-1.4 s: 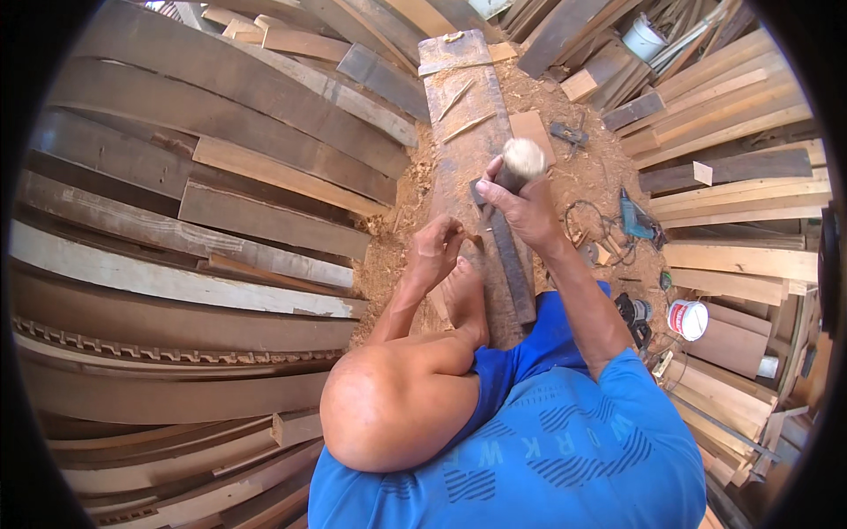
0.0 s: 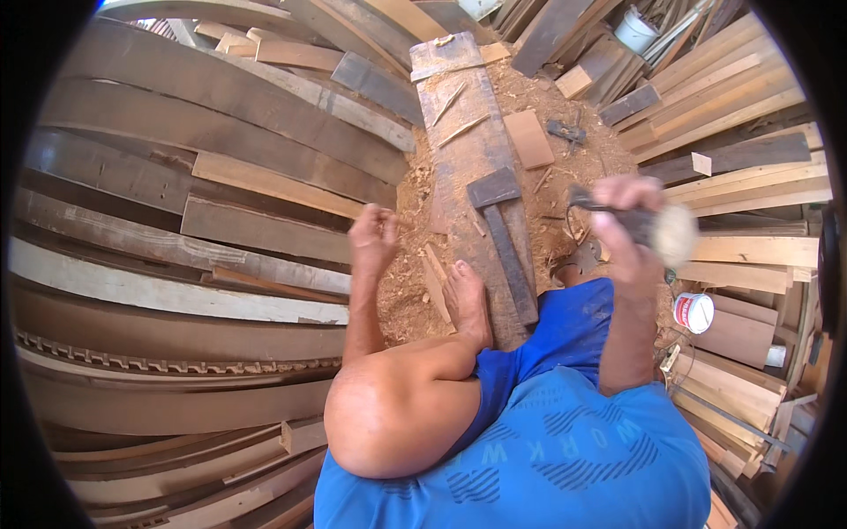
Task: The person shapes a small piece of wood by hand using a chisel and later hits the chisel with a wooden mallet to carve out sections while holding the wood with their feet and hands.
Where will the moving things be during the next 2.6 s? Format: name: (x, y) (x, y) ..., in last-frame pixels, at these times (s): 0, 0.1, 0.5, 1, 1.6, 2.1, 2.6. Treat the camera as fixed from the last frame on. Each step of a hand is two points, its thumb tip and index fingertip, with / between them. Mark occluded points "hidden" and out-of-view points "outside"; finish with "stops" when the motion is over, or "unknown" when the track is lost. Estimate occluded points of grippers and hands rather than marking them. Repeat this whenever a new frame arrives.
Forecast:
chisel with wooden handle: (635, 224) (705, 242) (709, 291) (583, 347) (589, 349) (595, 373) (654, 298)
left hand: (394, 216)/(386, 213) (357, 210)/(345, 208) (398, 248)/(398, 249) (615, 233)/(586, 208) (466, 221)/(463, 190) (467, 237)/(460, 227) (470, 204)/(485, 192)
right hand: (600, 219)/(623, 204) (683, 224)/(707, 217) (697, 292)/(712, 278) (585, 348)/(594, 338) (586, 363)/(598, 346) (604, 359)/(598, 355) (643, 315)/(661, 275)

